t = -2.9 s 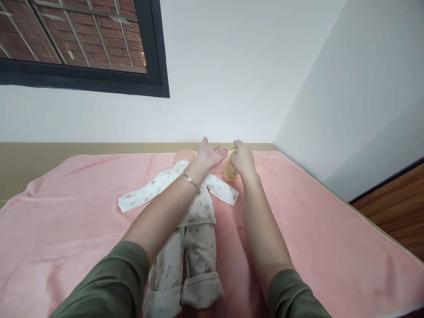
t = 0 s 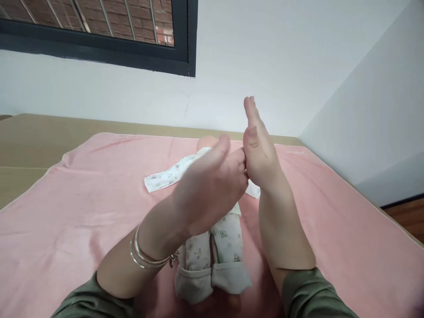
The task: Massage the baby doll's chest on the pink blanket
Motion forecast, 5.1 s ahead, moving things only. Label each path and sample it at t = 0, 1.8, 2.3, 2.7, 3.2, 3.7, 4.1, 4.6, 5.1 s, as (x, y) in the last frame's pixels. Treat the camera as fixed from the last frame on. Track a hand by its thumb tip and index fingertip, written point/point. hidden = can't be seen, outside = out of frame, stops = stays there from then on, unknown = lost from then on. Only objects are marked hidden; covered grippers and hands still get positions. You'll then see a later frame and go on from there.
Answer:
baby doll in white patterned pajamas: (215, 224) (215, 224) (215, 224) (215, 224) (208, 202) stops
left hand: (230, 131)/(277, 139) (188, 131)/(211, 103) (199, 134)/(226, 106) (189, 136)/(192, 130) (193, 154)/(198, 155) (192, 154)/(197, 154) (192, 154)/(198, 155) (198, 154)/(198, 157) (203, 154)/(200, 158)
right hand: (242, 131)/(233, 93) (155, 235)/(125, 190) (219, 197)/(217, 117) (216, 148)/(207, 135) (203, 159)/(208, 150) (206, 160)/(214, 151) (210, 157)/(213, 150) (212, 156)/(207, 149) (211, 165)/(211, 171)

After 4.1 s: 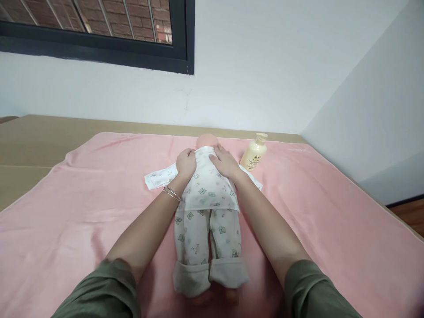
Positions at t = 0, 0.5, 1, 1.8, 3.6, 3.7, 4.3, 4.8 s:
left hand: (191, 152)/(197, 153) (197, 152)/(198, 155) (202, 152)/(199, 156) (206, 163)/(203, 161) (210, 163)/(204, 157) (207, 159)/(204, 160) (200, 153)/(201, 156) (200, 153)/(200, 156)
right hand: (209, 155)/(212, 148) (211, 153)/(206, 147) (210, 162)/(210, 169) (212, 150)/(216, 158) stops

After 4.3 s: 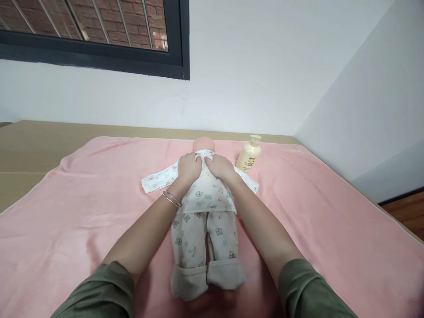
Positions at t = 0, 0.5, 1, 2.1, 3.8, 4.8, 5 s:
left hand: (197, 155)/(197, 159) (197, 156)/(196, 158) (199, 161)/(198, 161) (200, 165)/(196, 163) (199, 154)/(197, 162) stops
right hand: (206, 156)/(211, 161) (206, 157)/(210, 161) (207, 159)/(210, 161) (205, 155)/(211, 161) (202, 163)/(206, 163) (202, 156)/(211, 158) (202, 157)/(210, 157)

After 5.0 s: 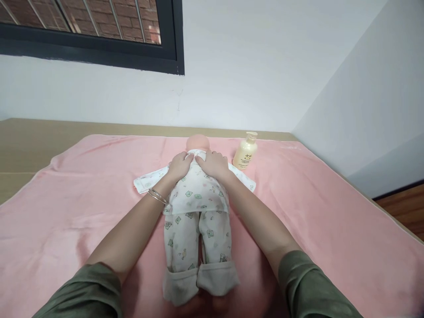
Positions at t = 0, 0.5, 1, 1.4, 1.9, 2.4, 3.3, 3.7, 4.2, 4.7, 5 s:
left hand: (192, 153)/(192, 160) (192, 153)/(192, 159) (198, 155)/(194, 155) (194, 154)/(192, 158) (192, 160)/(194, 160) (193, 153)/(192, 157) (198, 162)/(196, 159) (195, 156)/(192, 159) (191, 153)/(192, 159) stops
right hand: (196, 155)/(205, 155) (196, 155)/(205, 154) (199, 155)/(207, 153) (197, 154)/(205, 155) (201, 160)/(201, 162) (200, 167)/(201, 165) (202, 154)/(206, 159) (201, 158)/(204, 163) (198, 165)/(197, 158) (197, 155)/(205, 157) (197, 155)/(206, 155)

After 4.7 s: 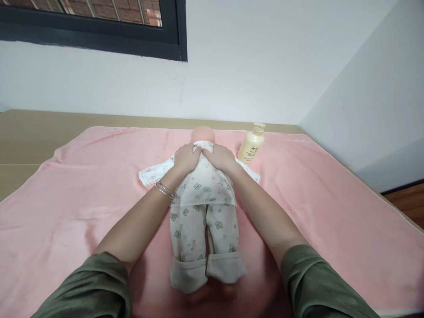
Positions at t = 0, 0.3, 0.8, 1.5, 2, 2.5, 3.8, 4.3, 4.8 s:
left hand: (198, 145)/(196, 149) (199, 145)/(195, 148) (198, 150)/(198, 153) (194, 145)/(195, 151) (200, 151)/(198, 151) (198, 156)/(196, 152) (197, 146)/(196, 152) stops
right hand: (202, 148)/(210, 150) (202, 147)/(210, 148) (203, 151)/(210, 151) (198, 158)/(206, 147) (205, 149)/(211, 151) (205, 145)/(211, 148) (205, 149)/(206, 153) stops

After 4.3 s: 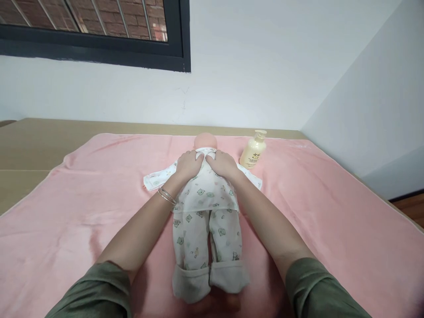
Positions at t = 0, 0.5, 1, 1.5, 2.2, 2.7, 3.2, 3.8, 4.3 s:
left hand: (201, 153)/(198, 157) (201, 154)/(198, 157) (197, 153)/(197, 157) (201, 159)/(201, 158) (201, 156)/(200, 160) (202, 162)/(198, 157) (202, 156)/(196, 158) stops
right hand: (206, 155)/(213, 156) (208, 156)/(212, 157) (203, 166)/(207, 154) (206, 154)/(215, 153) (205, 161)/(211, 156) (209, 152)/(213, 156) (209, 154)/(211, 157) (208, 163)/(208, 156) (206, 154)/(214, 154)

